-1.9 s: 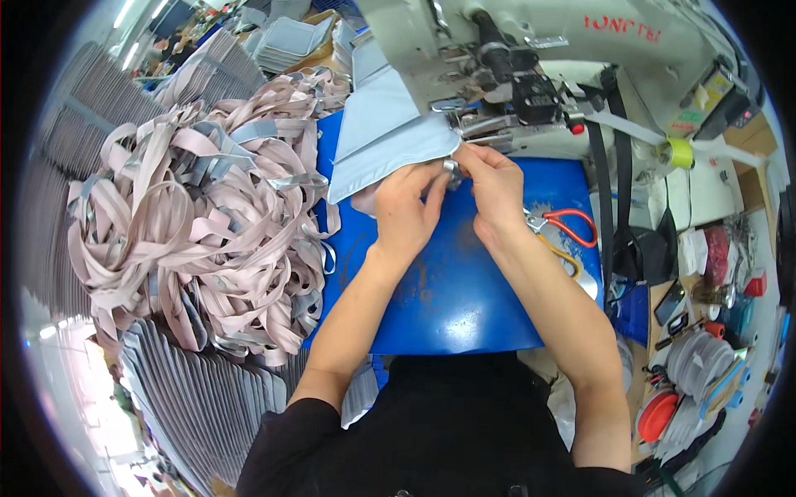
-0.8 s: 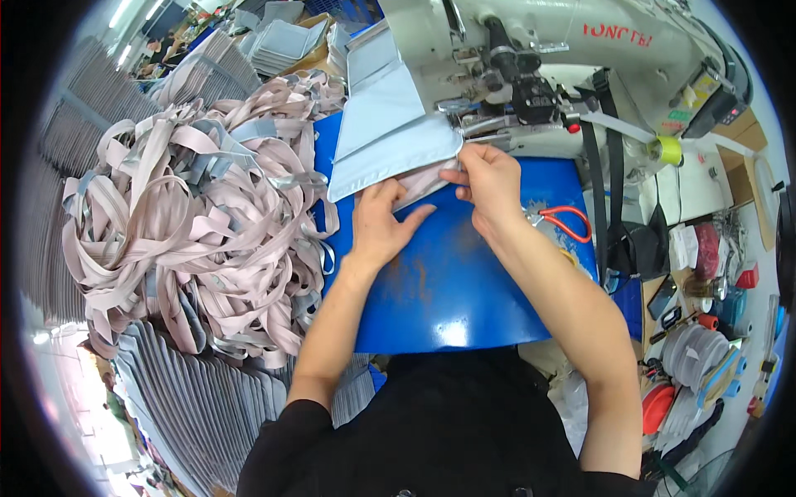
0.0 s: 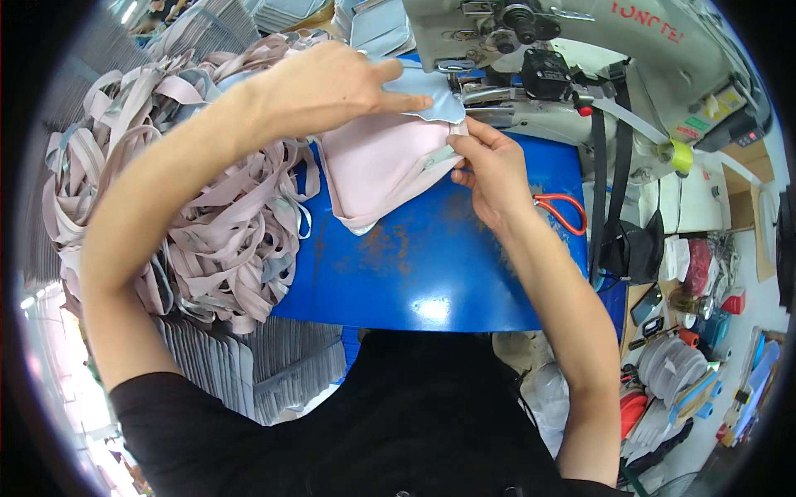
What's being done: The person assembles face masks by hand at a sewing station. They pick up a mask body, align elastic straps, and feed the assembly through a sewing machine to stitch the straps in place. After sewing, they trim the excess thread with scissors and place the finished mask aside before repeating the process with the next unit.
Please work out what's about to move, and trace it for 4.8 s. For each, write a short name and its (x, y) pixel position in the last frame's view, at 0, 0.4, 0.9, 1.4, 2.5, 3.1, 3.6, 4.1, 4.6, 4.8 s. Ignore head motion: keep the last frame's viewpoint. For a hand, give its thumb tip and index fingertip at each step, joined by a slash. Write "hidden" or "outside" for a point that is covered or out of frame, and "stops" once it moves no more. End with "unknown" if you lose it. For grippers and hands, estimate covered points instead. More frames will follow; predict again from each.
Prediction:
light blue and pink fabric pouch: (388, 143) (388, 167) (336, 126) (387, 132) (379, 112) (385, 153) (368, 169) (361, 147) (405, 180) (409, 190)
left hand: (359, 95)/(428, 99) (386, 117)/(428, 103) (437, 161)/(446, 131) (424, 197)/(438, 174) (420, 184)/(424, 133) (377, 129)/(430, 104) (390, 114)/(433, 97) (452, 161)/(454, 142) (480, 277)/(484, 246) (473, 280)/(483, 268)
right hand: (448, 137)/(445, 121) (452, 127)/(448, 120) (451, 132)/(448, 119) (461, 195)/(462, 154) (449, 113)/(448, 114) (451, 146)/(444, 126) (453, 129)/(450, 119) (459, 127)/(453, 115) (476, 243)/(472, 216) (484, 253)/(475, 231)

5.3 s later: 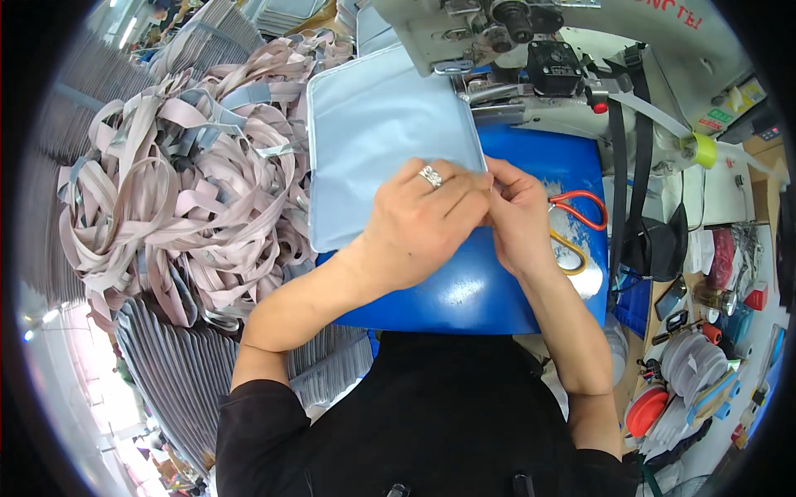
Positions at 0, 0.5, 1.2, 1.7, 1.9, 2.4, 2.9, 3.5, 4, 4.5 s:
light blue and pink fabric pouch: (383, 137) (414, 96) (398, 100) (319, 104) (329, 130) (357, 162) (377, 167) (329, 110) (367, 96) (323, 82)
left hand: (466, 209)/(479, 199) (417, 141)/(460, 103) (378, 136)/(424, 121) (420, 146)/(431, 120) (434, 167)/(437, 142) (470, 175)/(467, 134) (454, 234)/(478, 218) (443, 142)/(468, 128) (396, 141)/(450, 112) (412, 121)/(445, 106)
right hand: (475, 178)/(462, 159) (460, 121)/(463, 117) (464, 144)/(463, 127) (462, 121)/(461, 118) (463, 122)/(461, 113) (469, 167)/(467, 137) (483, 213)/(474, 193) (463, 122)/(456, 114) (446, 133)/(453, 119) (457, 122)/(461, 117)

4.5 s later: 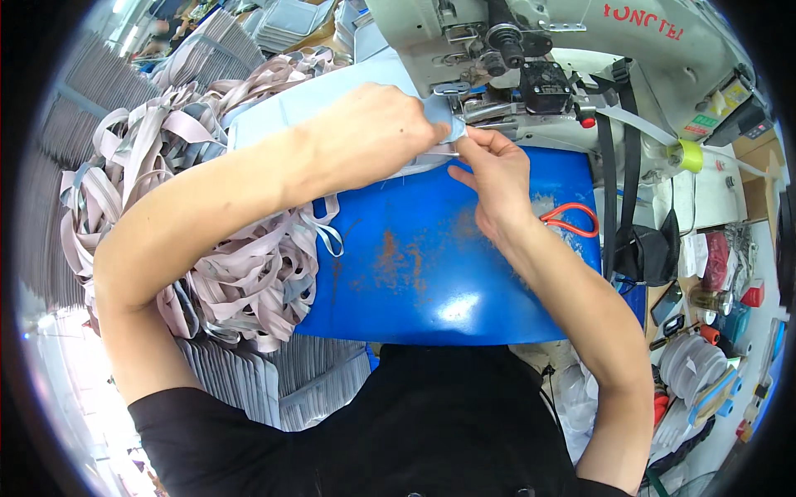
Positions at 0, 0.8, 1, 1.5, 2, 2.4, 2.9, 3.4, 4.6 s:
light blue and pink fabric pouch: (326, 102) (337, 160) (351, 178) (420, 211) (402, 203) (390, 191) (392, 194) (383, 167) (372, 176)
left hand: (411, 140)/(441, 126) (435, 163)/(443, 135) (449, 163)/(450, 141) (400, 168)/(388, 133) (334, 200)/(326, 172) (321, 189)/(318, 162) (341, 233)/(325, 197) (329, 198)/(315, 165) (341, 209)/(332, 190)
right hand: (453, 141)/(457, 136) (456, 130)/(454, 135) (457, 137)/(454, 137) (462, 180)/(467, 165) (472, 156)/(456, 149) (582, 120)/(565, 125) (480, 209)/(478, 187) (478, 175)/(462, 157) (643, 223)/(662, 188)

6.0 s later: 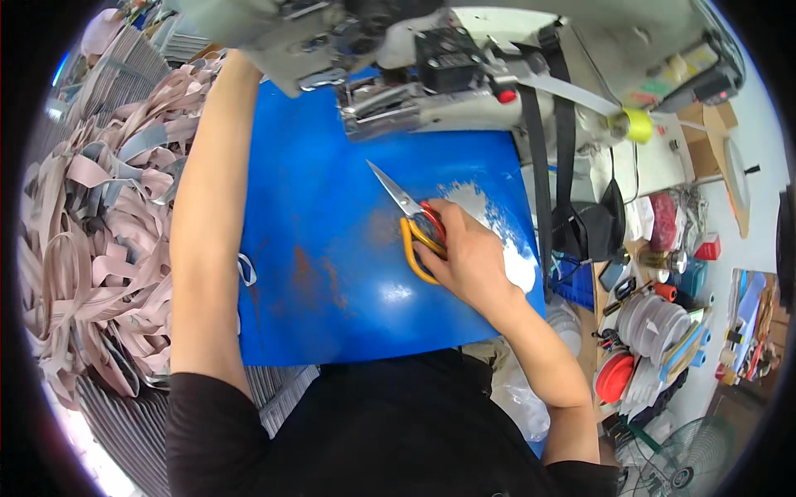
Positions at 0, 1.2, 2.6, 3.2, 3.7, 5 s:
red and yellow scissors: (414, 219) (402, 214) hidden (306, 399) stops
pink zipper strap loop: hidden hidden hidden (241, 282) (182, 270) hidden
right hand: (423, 245)/(437, 204) (430, 223)/(424, 193) (314, 246)/(294, 205) (281, 280)/(278, 273) (328, 237)/(329, 219) (295, 225)/(274, 238)

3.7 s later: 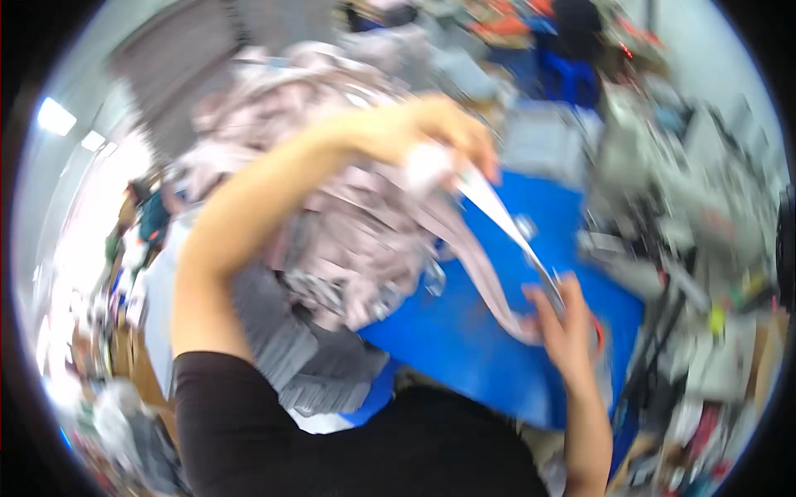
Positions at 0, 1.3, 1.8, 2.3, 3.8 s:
pink zipper strap loop: (466, 242) hidden hidden (529, 293) (573, 233)
gray-blue panel with mesh pocket: hidden (447, 266) (495, 351) (497, 341) (516, 282)
left hand: (442, 190)/(428, 176) (515, 356)/(532, 323) (548, 323)/(539, 299) (500, 277)/(495, 265) (566, 205)/(565, 199)
right hand: (535, 297)/(543, 287) (547, 276)/(523, 274) (543, 335)/(552, 336) (538, 336)/(546, 324) (573, 266)/(562, 265)

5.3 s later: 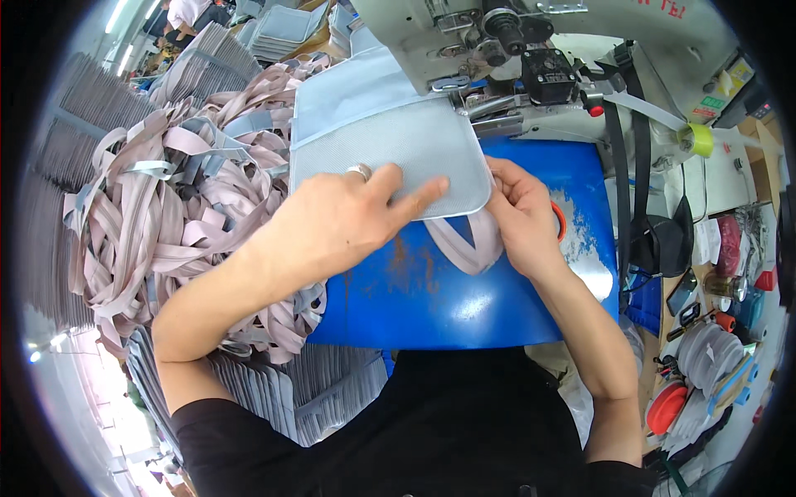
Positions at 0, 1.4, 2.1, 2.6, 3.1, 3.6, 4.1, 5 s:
pink zipper strap loop: (473, 251) (473, 153) (464, 200) (461, 179) (481, 154) (492, 186) (438, 219) (459, 213)
gray-blue panel with mesh pocket: (386, 139) (414, 178) (415, 120) (362, 92) (441, 207) (406, 194) (390, 118) (343, 118)
left hand: (374, 217)/(444, 184) (427, 257)/(462, 205) (388, 164)/(446, 137) (420, 152)/(438, 124) (471, 221)/(470, 168) (398, 288)/(459, 249) (375, 181)/(447, 154) (422, 159)/(441, 127)
right hand: (478, 179)/(465, 163) (468, 164)/(456, 143) (467, 147)/(457, 135) (463, 143)/(453, 138) (471, 153)/(460, 141) (489, 205)/(473, 187) (472, 156)/(461, 142) (466, 142)/(459, 134)

